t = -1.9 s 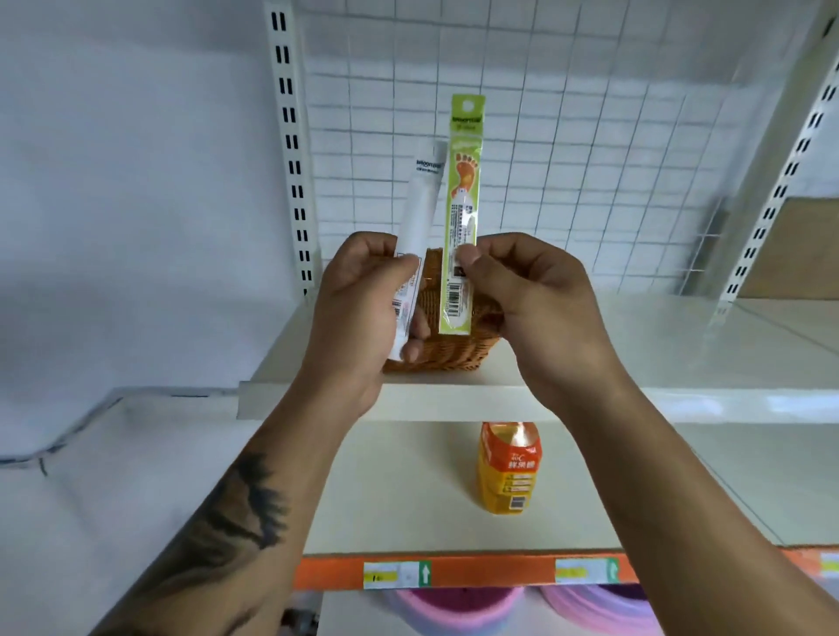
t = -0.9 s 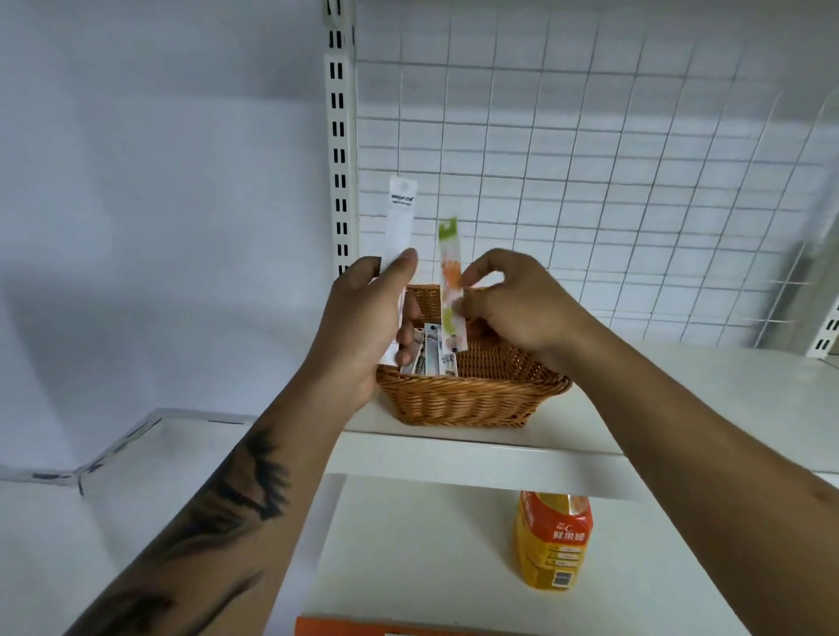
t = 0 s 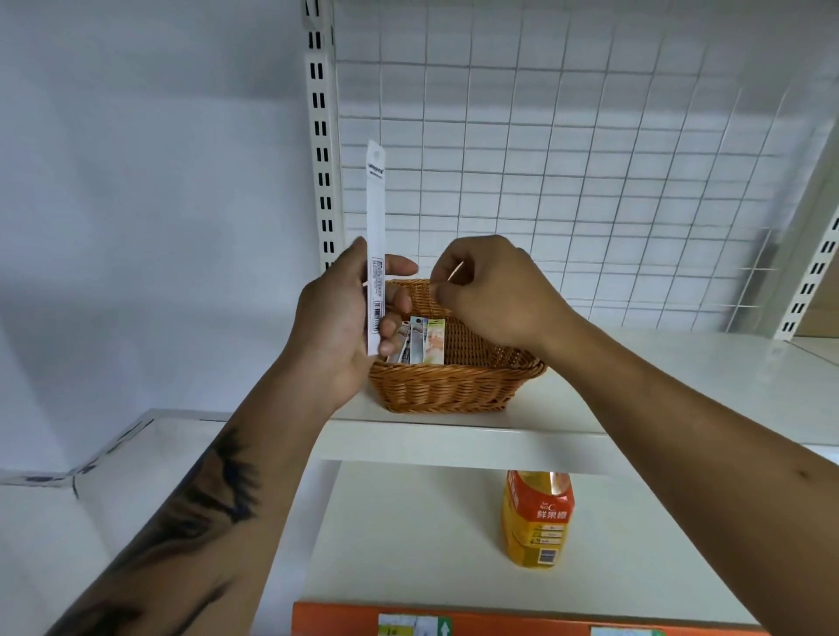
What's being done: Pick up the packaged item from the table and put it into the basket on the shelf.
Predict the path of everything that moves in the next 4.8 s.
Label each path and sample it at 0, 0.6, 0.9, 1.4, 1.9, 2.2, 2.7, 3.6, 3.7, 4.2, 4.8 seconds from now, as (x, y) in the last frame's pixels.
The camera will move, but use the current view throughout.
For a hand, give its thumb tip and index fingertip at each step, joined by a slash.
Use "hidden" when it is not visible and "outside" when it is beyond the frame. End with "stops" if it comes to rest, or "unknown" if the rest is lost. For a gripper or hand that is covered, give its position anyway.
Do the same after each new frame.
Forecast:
white refill packet: (376, 249) (424, 236) (427, 314) (436, 346) (437, 355) hidden hidden hidden hidden hidden hidden
left hand: (371, 249)/(414, 275) (405, 270)/(401, 261) (362, 370)/(329, 337) (365, 431)/(349, 423) (370, 441)/(349, 421) (410, 573)/(372, 493) outside unknown
right hand: (440, 284)/(433, 287) (437, 267)/(441, 246) (445, 313)/(442, 315) (444, 357)/(455, 357) (439, 332)/(458, 348) (509, 549)/(506, 469) outside unknown

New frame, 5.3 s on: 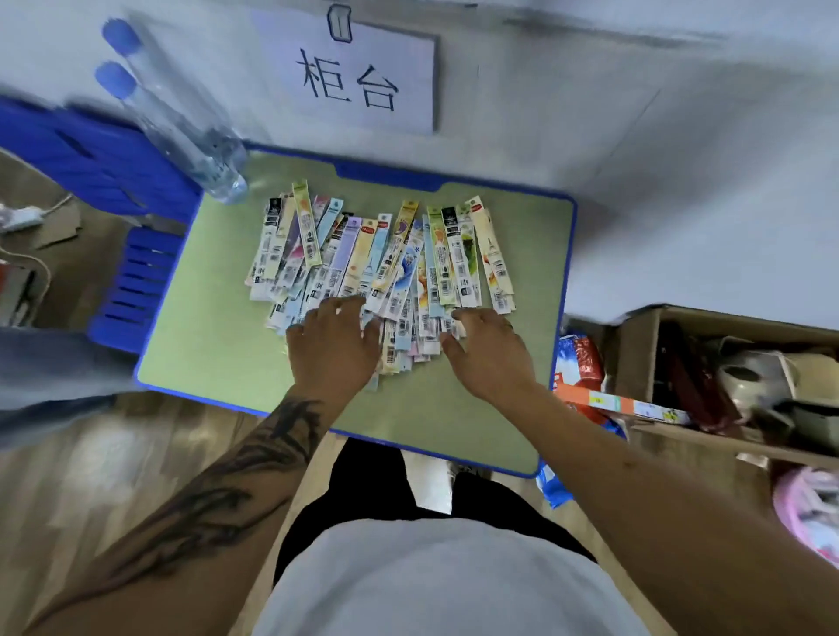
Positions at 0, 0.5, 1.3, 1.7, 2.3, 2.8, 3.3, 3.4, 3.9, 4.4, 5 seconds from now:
cream refill packet with red logo: (359, 256) (359, 256) (367, 259) (442, 342) outside outside outside outside outside outside outside
yellow refill packet with purple footprint: (392, 256) (392, 256) (412, 240) (486, 367) outside outside outside outside outside outside hidden
left hand: (371, 319)/(359, 302) (351, 278)/(334, 273) (360, 266)/(346, 266) (431, 362)/(414, 359) outside outside outside outside outside outside unknown
right hand: (445, 333)/(456, 315) (379, 253)/(396, 273) (399, 269)/(406, 278) (451, 389)/(453, 412) outside outside outside outside outside outside unknown

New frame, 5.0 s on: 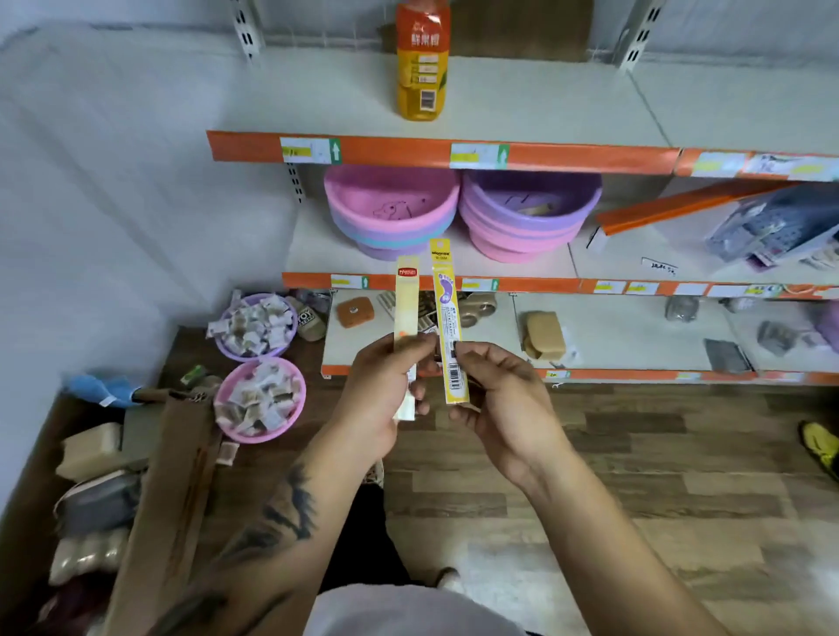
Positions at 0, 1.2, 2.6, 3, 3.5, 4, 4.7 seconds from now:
cream refill packet with red logo: (406, 337) outside outside outside outside outside outside
yellow refill packet with purple footprint: (448, 321) outside outside stops
left hand: (434, 338)/(441, 343) outside outside outside outside outside outside
right hand: (459, 350)/(443, 355) outside outside outside outside outside outside

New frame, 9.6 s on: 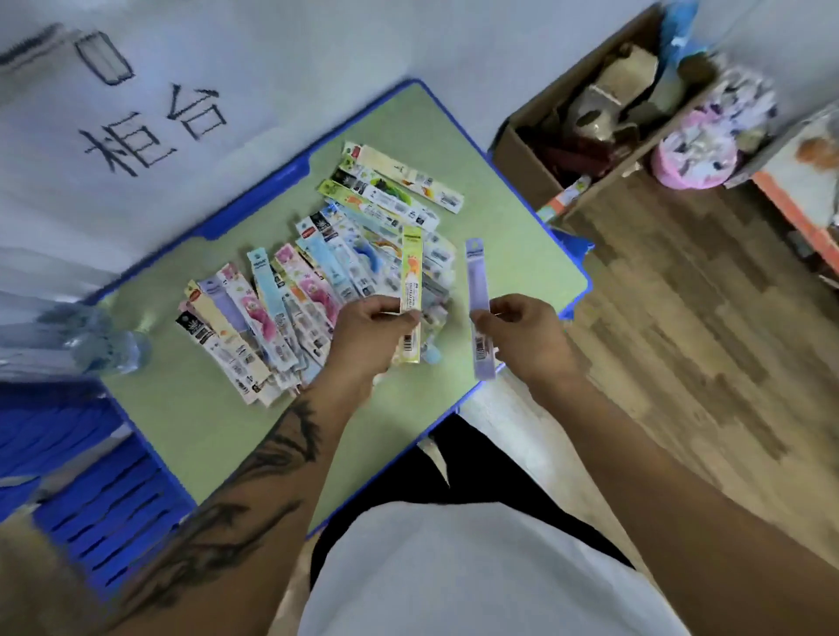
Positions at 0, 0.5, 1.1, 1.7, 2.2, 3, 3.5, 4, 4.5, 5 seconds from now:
second green footprint-print refill packet: (412, 294) (681, 390) outside outside outside outside outside outside hidden hidden
lavender refill packet: (480, 308) (721, 427) outside outside outside outside outside outside hidden hidden
left hand: (412, 314)/(409, 311) (671, 402)/(667, 396) outside outside outside outside outside outside unknown
right hand: (475, 311)/(479, 323) (723, 426)/(719, 442) outside outside outside outside outside outside unknown

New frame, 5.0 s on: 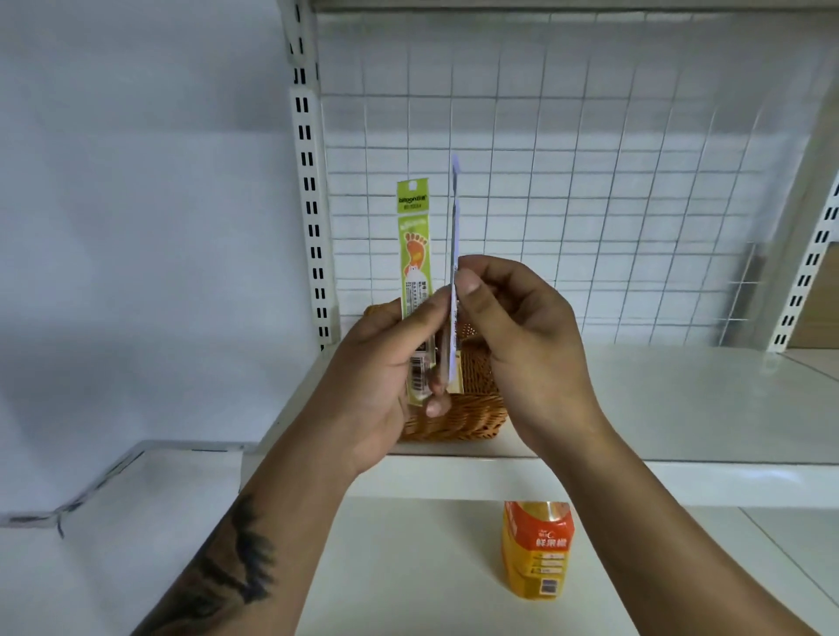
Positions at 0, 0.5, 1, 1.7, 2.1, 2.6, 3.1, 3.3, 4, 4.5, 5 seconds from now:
second green footprint-print refill packet: (417, 288) (376, 265) (362, 302) (405, 266) (392, 247) (432, 367) (443, 386) (449, 397) hidden hidden hidden
lavender refill packet: (454, 269) (436, 298) (450, 382) (445, 382) (441, 383) hidden hidden hidden hidden hidden hidden
left hand: (447, 294)/(467, 314) (387, 269)/(393, 287) (367, 291)/(384, 312) (398, 284)/(412, 284) (377, 268)/(391, 262) (332, 458)/(333, 442) (335, 474)/(331, 446) (353, 531)/(332, 462) unknown
right hand: (463, 281)/(457, 279) (449, 298)/(441, 295) (452, 362)/(452, 354) (417, 299)/(422, 303) (406, 278)/(414, 254) (442, 364)/(447, 366) (418, 339)/(429, 333) (427, 470)/(431, 404) unknown

